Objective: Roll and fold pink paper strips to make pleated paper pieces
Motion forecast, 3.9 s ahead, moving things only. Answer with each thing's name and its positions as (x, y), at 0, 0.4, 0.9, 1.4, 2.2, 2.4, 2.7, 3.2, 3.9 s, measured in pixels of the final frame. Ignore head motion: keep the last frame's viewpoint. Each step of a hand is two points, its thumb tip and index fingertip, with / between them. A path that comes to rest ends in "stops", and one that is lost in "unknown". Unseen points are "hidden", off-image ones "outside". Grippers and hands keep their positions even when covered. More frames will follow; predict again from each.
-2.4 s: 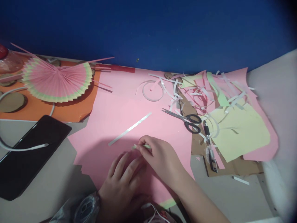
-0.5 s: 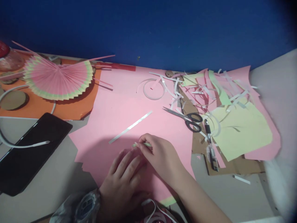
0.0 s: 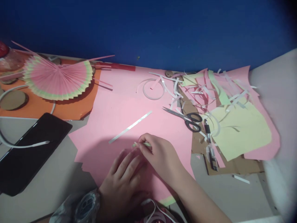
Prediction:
thin yellow-green paper strip: (141, 144) (141, 145) (141, 145) (141, 145) (142, 145) (142, 145) (140, 145) (137, 152) (136, 151)
left hand: (149, 190)/(147, 165) (148, 189)/(146, 165) (149, 188)/(146, 165) (149, 187)/(146, 165) (147, 187)/(146, 163) (147, 187)/(145, 164) (142, 180)/(139, 156) (130, 186)/(132, 159) (136, 185)/(135, 156)
right hand: (141, 143)/(141, 147) (141, 143)/(141, 147) (141, 144)/(141, 146) (141, 144)/(141, 147) (140, 144)/(141, 147) (141, 144)/(141, 147) (141, 144)/(142, 148) (140, 149)/(141, 156) (140, 149)/(142, 152)

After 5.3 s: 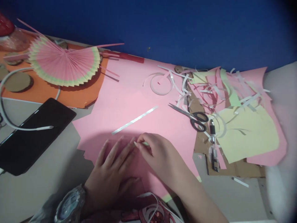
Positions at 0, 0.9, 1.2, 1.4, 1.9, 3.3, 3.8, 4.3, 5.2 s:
thin yellow-green paper strip: (139, 144) (135, 149) (137, 145) (137, 147) (136, 147) hidden (131, 149) (139, 146) (144, 146)
left hand: (136, 177)/(138, 151) (137, 178)/(137, 151) (132, 180)/(138, 156) (129, 180)/(133, 154) (131, 180)/(129, 152) (131, 179)/(127, 150) (131, 178)/(132, 150) (132, 178)/(132, 150) (130, 178)/(132, 154)
right hand: (141, 143)/(138, 147) (139, 148)/(134, 152) (141, 146)/(139, 150) (140, 146)/(139, 151) (138, 147)/(139, 151) (137, 146)/(138, 151) (136, 146)/(140, 155) (144, 142)/(148, 145) (150, 142)/(154, 146)

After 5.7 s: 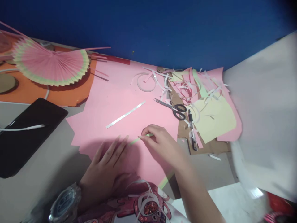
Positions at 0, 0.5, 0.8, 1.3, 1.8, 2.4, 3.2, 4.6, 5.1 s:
right hand: (144, 136)/(144, 139) (143, 135)/(144, 139) (144, 134)/(145, 139) (147, 137)/(144, 139) (149, 133)/(151, 137) stops

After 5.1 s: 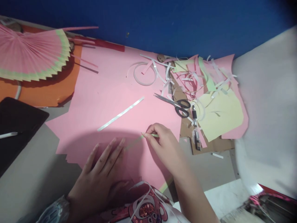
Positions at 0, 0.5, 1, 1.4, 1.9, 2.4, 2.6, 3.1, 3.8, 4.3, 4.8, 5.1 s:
thin yellow-green paper strip: (139, 139) (139, 139) (140, 138) (142, 138) (141, 138) (138, 141) (140, 137) (146, 135) (150, 130) stops
left hand: (125, 177)/(124, 151) (126, 177)/(125, 150) (129, 178)/(127, 149) (138, 171)/(136, 142) (132, 174)/(135, 144) (117, 184)/(122, 150) (144, 169)/(140, 137) (145, 164)/(142, 137) (149, 160)/(151, 134) (148, 160)/(147, 133) (147, 162)/(142, 132) (152, 161)/(149, 134)
right hand: (146, 132)/(149, 138) (146, 133)/(148, 138) (146, 133)/(147, 138) (147, 133)/(148, 138) (146, 133)/(149, 138) (147, 134)/(148, 138) (146, 133)/(148, 137) (156, 133)/(157, 135) (156, 127)/(157, 132) (155, 127)/(155, 131) stops

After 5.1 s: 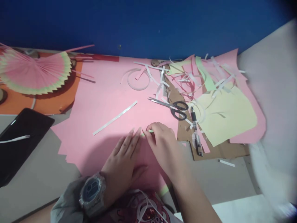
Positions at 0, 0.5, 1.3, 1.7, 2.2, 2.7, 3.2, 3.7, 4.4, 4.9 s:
thin yellow-green paper strip: (142, 134) (137, 138) (137, 138) (145, 134) (146, 133) stops
left hand: (145, 165)/(142, 137) (128, 172)/(129, 146) (127, 163)/(128, 139) (147, 160)/(145, 135) (148, 161)/(144, 134) (147, 160)/(144, 135) (147, 160)/(145, 134) (147, 160)/(144, 134) (147, 160)/(146, 136) (148, 161)/(151, 140)
right hand: (148, 131)/(148, 134) (147, 131)/(148, 133) (147, 131)/(147, 133) (149, 132)/(149, 135) (155, 129)/(152, 128) (163, 125)/(159, 121) (149, 131)/(155, 129) (155, 126)/(157, 129) stops

